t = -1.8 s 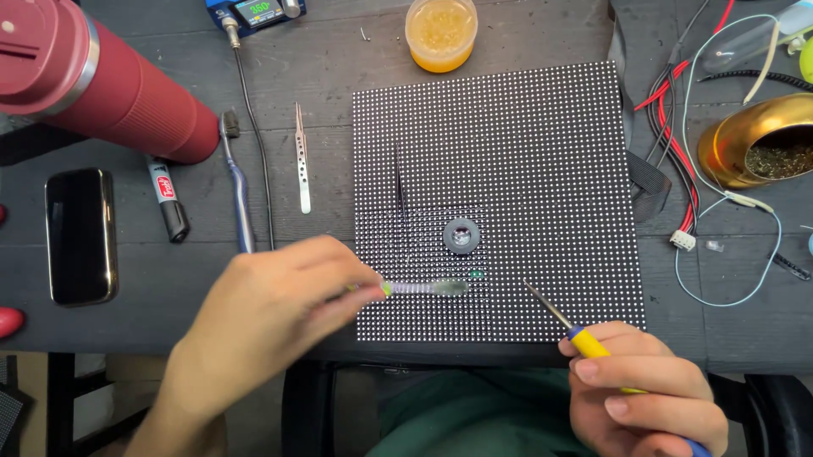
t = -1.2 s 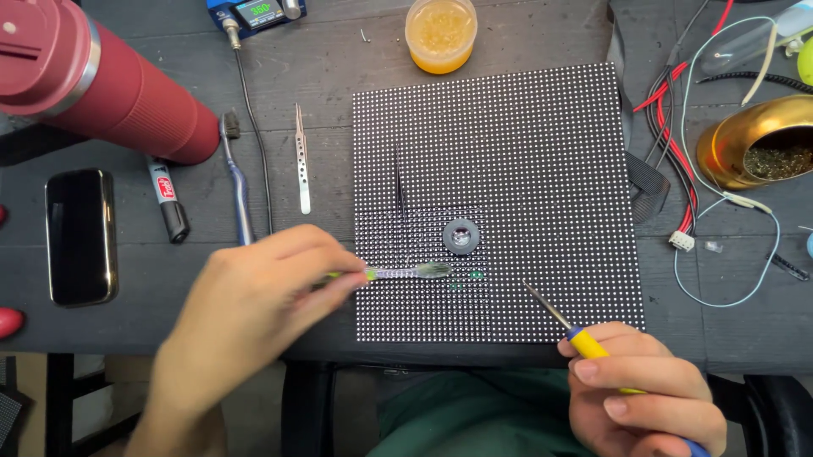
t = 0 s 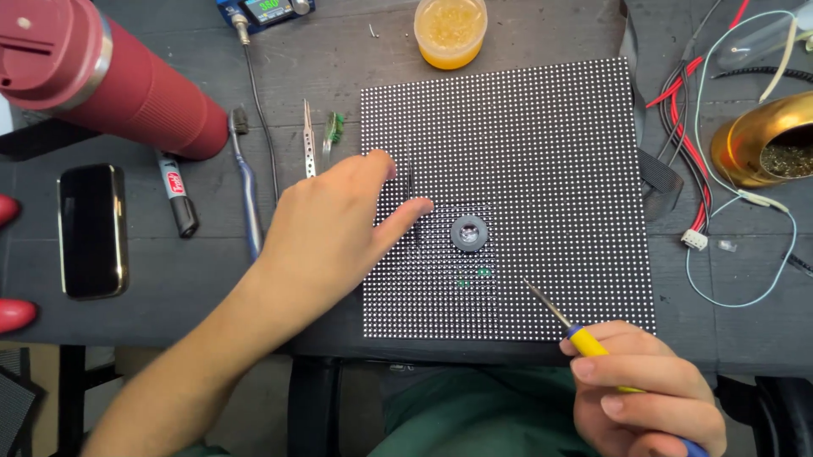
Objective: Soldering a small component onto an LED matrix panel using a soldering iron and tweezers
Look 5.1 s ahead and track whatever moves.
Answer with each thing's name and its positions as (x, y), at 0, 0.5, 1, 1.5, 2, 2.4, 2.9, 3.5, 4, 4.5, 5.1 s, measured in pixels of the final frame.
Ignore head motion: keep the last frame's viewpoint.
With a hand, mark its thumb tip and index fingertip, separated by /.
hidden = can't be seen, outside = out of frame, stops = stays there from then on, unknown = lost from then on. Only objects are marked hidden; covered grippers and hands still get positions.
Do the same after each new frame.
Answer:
yellow and blue soldering iron: (591, 347) (564, 344) (571, 341) (741, 397) outside outside (626, 342) (546, 325) (545, 336) stops
black curved tweezers: (410, 184) (420, 152) (439, 163) (438, 167) stops
light blue solder spool: outside outside outside outside outside outside (443, 243) (439, 300) (443, 300) (445, 297) (440, 288)
left hand: (422, 207)/(385, 184) (413, 178)/(399, 173) (433, 177)/(430, 156) (646, 175)/(649, 150) outside outside (492, 255)/(498, 223) (451, 270)/(456, 248) (446, 269)/(446, 246) stops
right hand: (681, 454)/(619, 408) (572, 407)/(583, 400) (582, 393)/(568, 372) outside outside outside (749, 424)/(664, 417) (569, 378)/(571, 383) (556, 379)/(536, 361) (552, 382)/(534, 361) (545, 379)/(533, 358)

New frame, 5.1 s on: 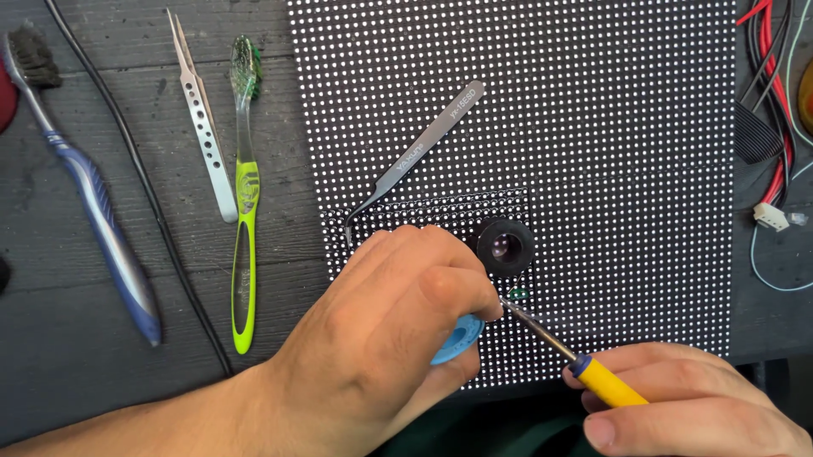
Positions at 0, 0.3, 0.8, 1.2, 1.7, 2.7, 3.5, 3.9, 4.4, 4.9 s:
black curved tweezers: (413, 154) (413, 154) (413, 154) (413, 154) (413, 154) (463, 192) (484, 225) stops
light blue solder spool: (457, 339) (460, 338) (457, 342) (420, 321) (356, 121) (333, 85) stops
left hand: (472, 330)/(486, 311) (471, 326)/(488, 311) (472, 331)/(485, 317) (452, 314)/(455, 271) (413, 134)/(377, 41) (434, 251)/(451, 197) (480, 277)/(467, 255) (478, 278)/(459, 257) (482, 280)/(468, 253) (486, 284)/(465, 260)
right hand: outside/(601, 427) outside/(602, 427) (623, 456)/(600, 426) outside/(600, 430) outside outside/(606, 435) (617, 443)/(588, 420) stops

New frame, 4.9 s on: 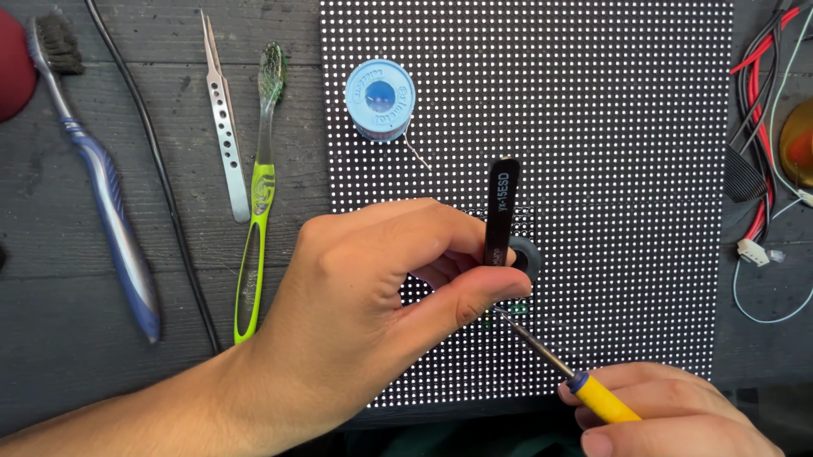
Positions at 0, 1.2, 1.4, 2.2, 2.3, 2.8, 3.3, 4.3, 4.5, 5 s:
yellow and blue soldering iron: (607, 401) (611, 406) (612, 406) (615, 405) (615, 404) (617, 406) (738, 444) outside outside (635, 394)
black curved tweezers: (498, 239) (488, 234) (488, 233) (484, 232) (484, 232) (484, 233) (493, 222) (490, 251) (489, 243) (518, 237)
left hand: (520, 293)/(497, 270) (511, 288)/(482, 271) (510, 285)/(480, 268) (505, 283)/(476, 270) (504, 283)/(477, 271) (505, 286)/(482, 269) (535, 283)/(476, 280) (523, 265)/(505, 269) (525, 267)/(507, 270) (556, 286)/(543, 264)
right hand: (610, 456)/(588, 434) outside/(592, 440) outside/(593, 434) outside/(598, 438) outside/(600, 439) outside/(603, 439) outside outside outside outside/(618, 427)

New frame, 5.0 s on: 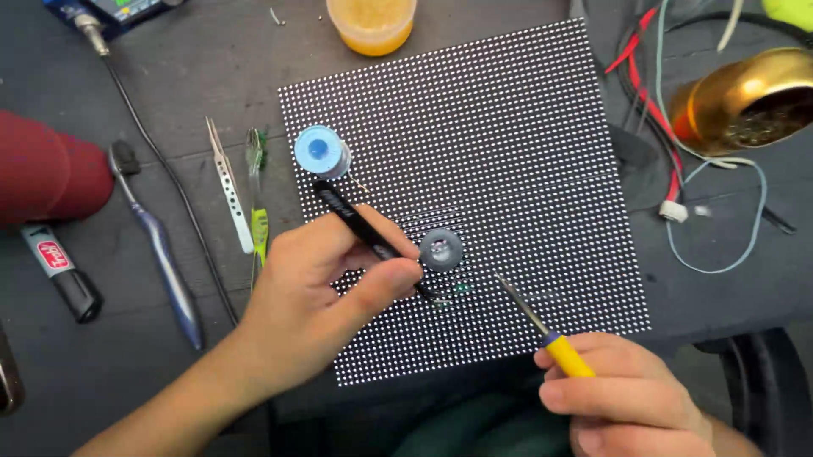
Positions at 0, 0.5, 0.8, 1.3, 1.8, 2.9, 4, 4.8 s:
yellow and blue soldering iron: (570, 361) (560, 363) (559, 363) (561, 369) (576, 413) (538, 404) stops
black curved tweezers: (377, 241) (398, 239) (399, 241) (395, 253) (395, 271) stops
left hand: (407, 269)/(413, 257) (429, 261)/(421, 251) (431, 261)/(422, 254) (435, 276)/(422, 263) (429, 276)/(416, 271) stops
right hand: (575, 423)/(559, 391) (563, 411)/(548, 392) (562, 408)/(550, 392) (556, 410)/(544, 393) (573, 420)/(546, 399) (570, 423)/(539, 395) (566, 426)/(538, 390) (562, 424)/(534, 386)

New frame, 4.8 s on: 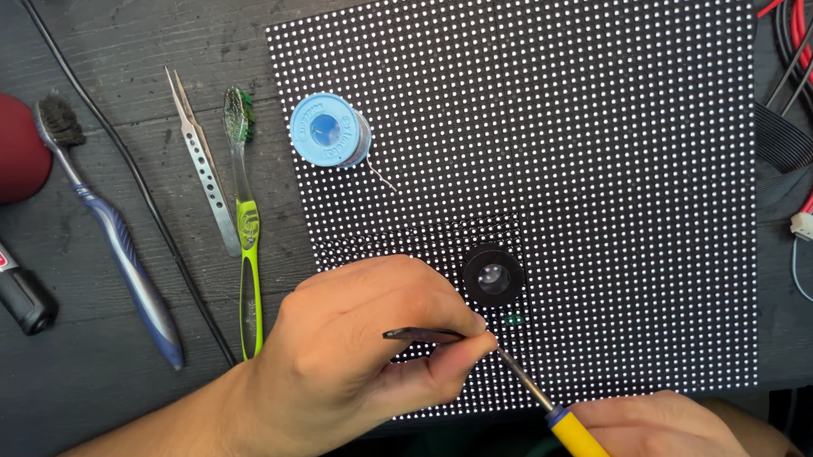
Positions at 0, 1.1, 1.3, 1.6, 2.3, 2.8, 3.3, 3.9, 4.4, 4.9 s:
right hand: outside/(577, 412) outside/(580, 417) outside/(581, 416) outside/(577, 414) (593, 451)/(564, 436) (596, 452)/(574, 444) outside/(575, 409) (588, 453)/(552, 421) (584, 449)/(550, 433) (590, 450)/(555, 421)

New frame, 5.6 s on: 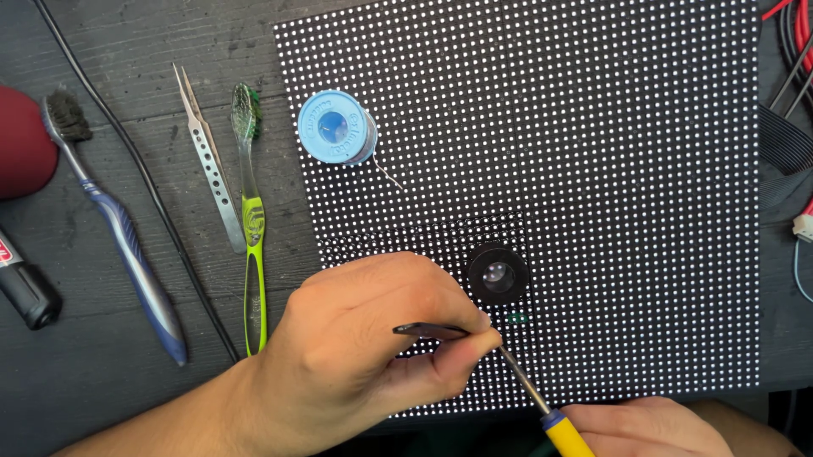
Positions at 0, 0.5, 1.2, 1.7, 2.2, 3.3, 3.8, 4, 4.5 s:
yellow and blue soldering iron: (570, 441) (597, 444) (606, 444) (607, 442) (605, 439) (582, 434) (591, 435) (589, 435) (750, 378)
black curved tweezers: (448, 331) (449, 332) (449, 336) (446, 332) (448, 341) (446, 344) (442, 344) (439, 336) (402, 329)
left hand: (492, 336)/(472, 332) (492, 333)/(473, 333) (492, 341)/(474, 334) (494, 336)/(475, 330) (497, 343)/(473, 340) (497, 347)/(474, 344) (495, 347)/(471, 344) (497, 342)/(473, 336) (475, 366)/(460, 354)
right hand: (584, 446)/(552, 432) (614, 453)/(578, 413) (601, 450)/(566, 445) (601, 421)/(590, 427) (616, 423)/(563, 428) (607, 442)/(567, 408) (609, 446)/(569, 414) (612, 443)/(569, 416) (597, 437)/(616, 402)

